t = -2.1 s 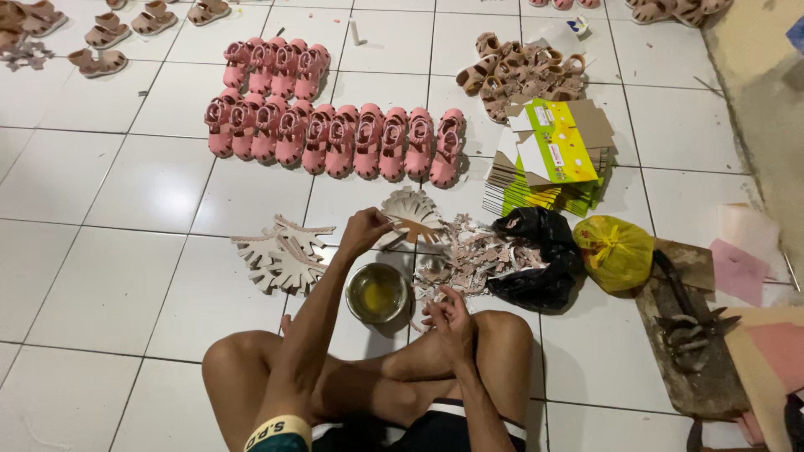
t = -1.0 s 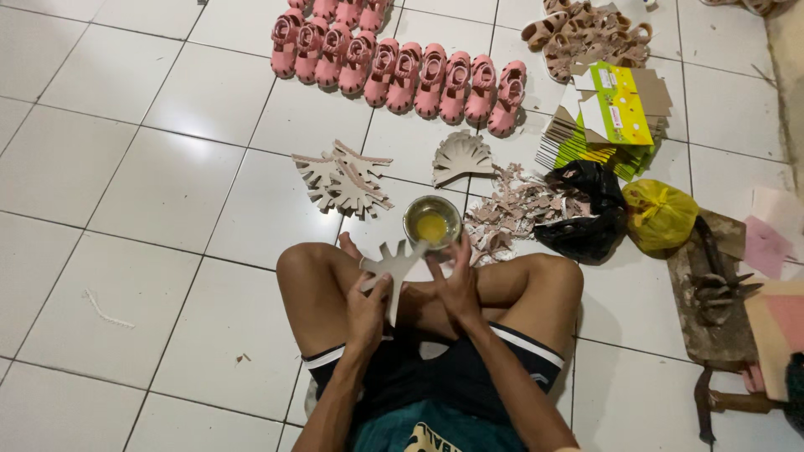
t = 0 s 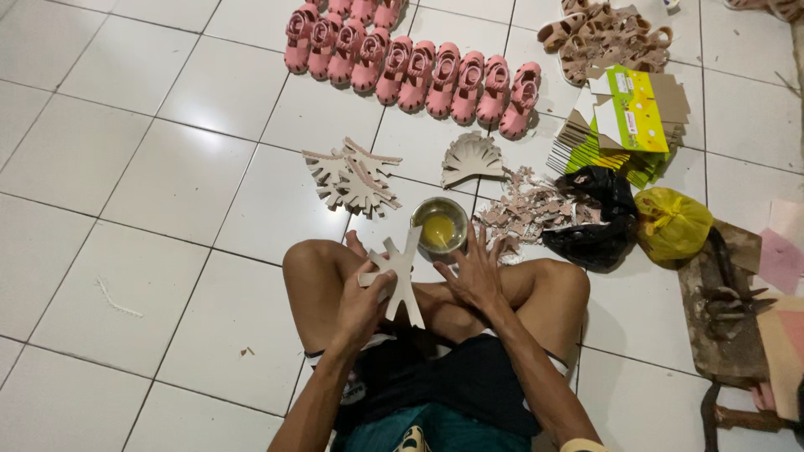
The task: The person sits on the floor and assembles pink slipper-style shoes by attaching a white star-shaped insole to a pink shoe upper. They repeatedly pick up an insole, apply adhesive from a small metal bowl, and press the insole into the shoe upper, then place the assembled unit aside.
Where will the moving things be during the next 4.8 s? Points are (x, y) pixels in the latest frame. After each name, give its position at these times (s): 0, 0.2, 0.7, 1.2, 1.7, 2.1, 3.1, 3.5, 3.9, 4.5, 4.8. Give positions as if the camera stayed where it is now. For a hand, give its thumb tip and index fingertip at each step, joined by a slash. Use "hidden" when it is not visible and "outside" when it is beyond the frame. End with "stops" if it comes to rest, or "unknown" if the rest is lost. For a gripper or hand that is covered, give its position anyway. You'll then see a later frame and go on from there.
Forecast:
white star-shaped shoe piece: (400, 267) (411, 271) (432, 294) (435, 301) (432, 299) (432, 298) (433, 268) (437, 268) (453, 254) (475, 243) (479, 240)
left hand: (389, 276)/(390, 257) (404, 274)/(410, 247) (422, 300)/(433, 258) (422, 308)/(436, 262) (420, 306)/(433, 261) (419, 305)/(434, 259) (427, 292)/(430, 292) (430, 292)/(430, 286) (449, 280)/(442, 269) (474, 276)/(466, 259) (475, 274)/(460, 248)
right hand: (437, 263)/(450, 251) (472, 258)/(466, 247) (511, 299)/(472, 251) (504, 314)/(468, 262) (486, 331)/(457, 283) (480, 334)/(455, 286) (465, 297)/(468, 258) (463, 301)/(460, 272) (489, 296)/(495, 259) (498, 291)/(523, 247) (499, 284)/(524, 249)

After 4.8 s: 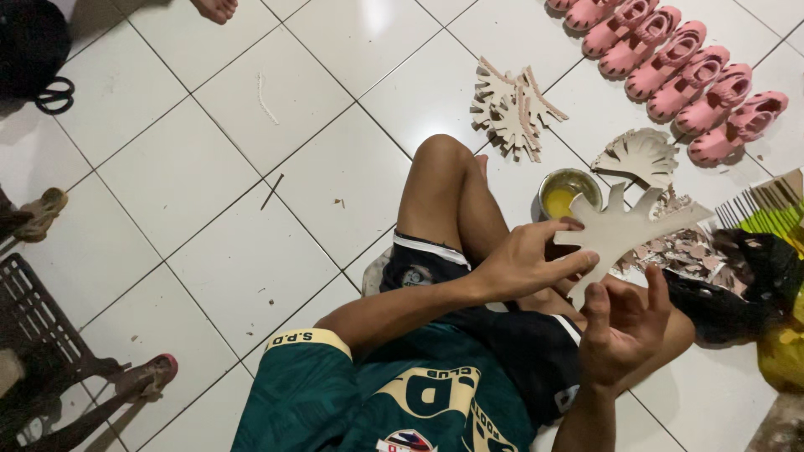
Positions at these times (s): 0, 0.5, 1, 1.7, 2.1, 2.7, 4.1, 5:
white star-shaped shoe piece: (613, 232) (604, 224) (617, 227) (584, 231) (581, 225) (538, 190) (560, 201) (573, 208)
left hand: (589, 261)/(582, 231) (576, 253)/(576, 227) (586, 249)/(589, 241) (554, 249)/(561, 249) (553, 244)/(557, 246) (516, 210)/(520, 206) (529, 220)/(534, 221) (539, 226)/(543, 227)
right hand: (596, 287)/(649, 271) (586, 281)/(637, 261) (624, 293)/(664, 269) (575, 285)/(607, 248) (558, 291)/(583, 261) (554, 252)/(583, 232) (597, 296)/(572, 243) (570, 314)/(548, 256)

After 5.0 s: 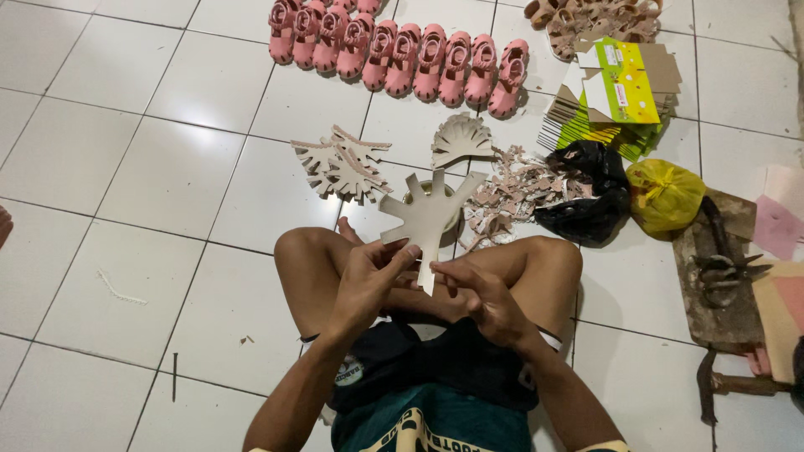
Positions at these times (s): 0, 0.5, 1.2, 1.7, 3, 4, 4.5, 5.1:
white star-shaped shoe piece: (428, 217) (421, 213) (394, 218) (393, 219) (394, 221) (398, 223) stops
left hand: (412, 249)/(421, 244) (406, 246)/(413, 239) (394, 227)/(394, 220) (396, 229)/(400, 225) (398, 230)/(399, 224) (401, 228)/(396, 218) stops
right hand: (474, 304)/(437, 265) (471, 316)/(435, 282) (488, 221)/(514, 188) (505, 198)/(537, 175) (512, 198)/(547, 165) (489, 195)/(491, 163) (512, 196)/(555, 168) (480, 226)/(481, 181)

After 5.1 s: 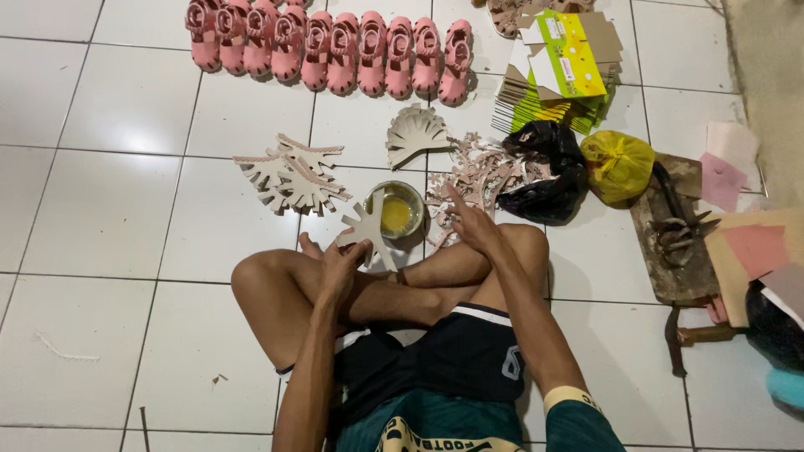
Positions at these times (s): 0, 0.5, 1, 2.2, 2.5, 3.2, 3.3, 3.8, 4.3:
white star-shaped shoe piece: (368, 229) (368, 229) (366, 229) (366, 229) (367, 231) (370, 233) (372, 235) (390, 266) (426, 272)
narrow pink trim strip: hidden hidden hidden hidden hidden hidden hidden (504, 203) (442, 232)
left hand: (369, 234)/(362, 222) (368, 234)/(362, 221) (365, 235)/(360, 225) (364, 233)/(361, 224) (363, 235)/(360, 226) (366, 235)/(366, 225) (367, 235)/(366, 227) (379, 248)/(377, 235) (413, 248)/(400, 215)
right hand: (447, 219)/(442, 174) (468, 185)/(517, 148) (477, 203)/(533, 152) (465, 181)/(486, 154) (479, 181)/(505, 154) (471, 189)/(458, 158) (468, 188)/(466, 153) (498, 197)/(522, 164) (457, 248)/(477, 211)

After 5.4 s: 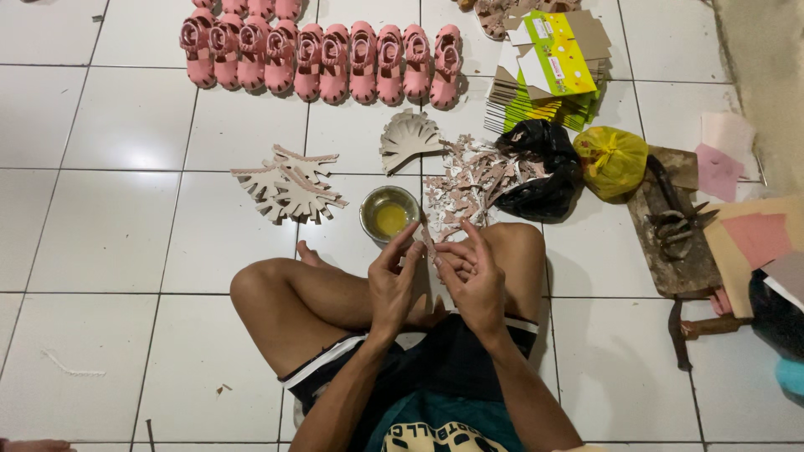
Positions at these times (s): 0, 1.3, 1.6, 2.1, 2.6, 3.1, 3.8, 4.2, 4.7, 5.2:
left hand: (420, 247)/(416, 223) (411, 235)/(411, 224) (421, 246)/(417, 230) (409, 239)/(408, 230) (422, 249)/(420, 235) (415, 248)/(413, 239) (418, 249)/(415, 242) (418, 249)/(415, 241) stops
right hand: (440, 260)/(466, 220) (434, 261)/(456, 222) (435, 257)/(456, 216) (442, 258)/(459, 218) (444, 255)/(457, 217) (467, 247)/(495, 211) (455, 250)/(479, 209) (464, 244)/(482, 211) (459, 245)/(477, 208) (473, 239)/(491, 210)

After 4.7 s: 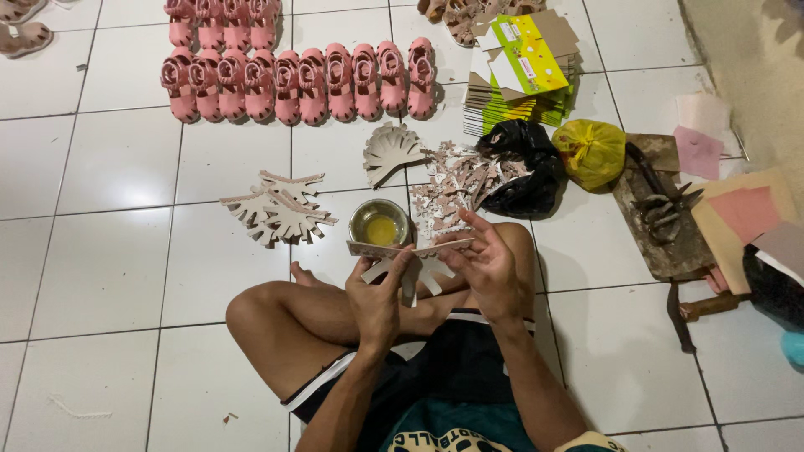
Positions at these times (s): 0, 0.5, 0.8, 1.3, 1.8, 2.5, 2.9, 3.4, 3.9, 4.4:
white star-shaped shoe piece: (412, 264) (408, 263) (413, 262) (419, 262) (424, 265) (429, 263) (429, 265) (430, 267) (430, 270) (425, 265)
narrow pink trim strip: (412, 251) (409, 253) (415, 249) (419, 249) (423, 252) (430, 249) (431, 252) (432, 254) (433, 256) (425, 252)
left hand: (410, 257)/(405, 246) (411, 256)/(403, 245) (418, 255)/(409, 240) (409, 251)/(408, 247) (398, 251)/(400, 239) (406, 252)/(409, 236) (411, 256)/(413, 243) (393, 252)/(393, 231) (383, 249)/(391, 237) (402, 257)/(403, 243)

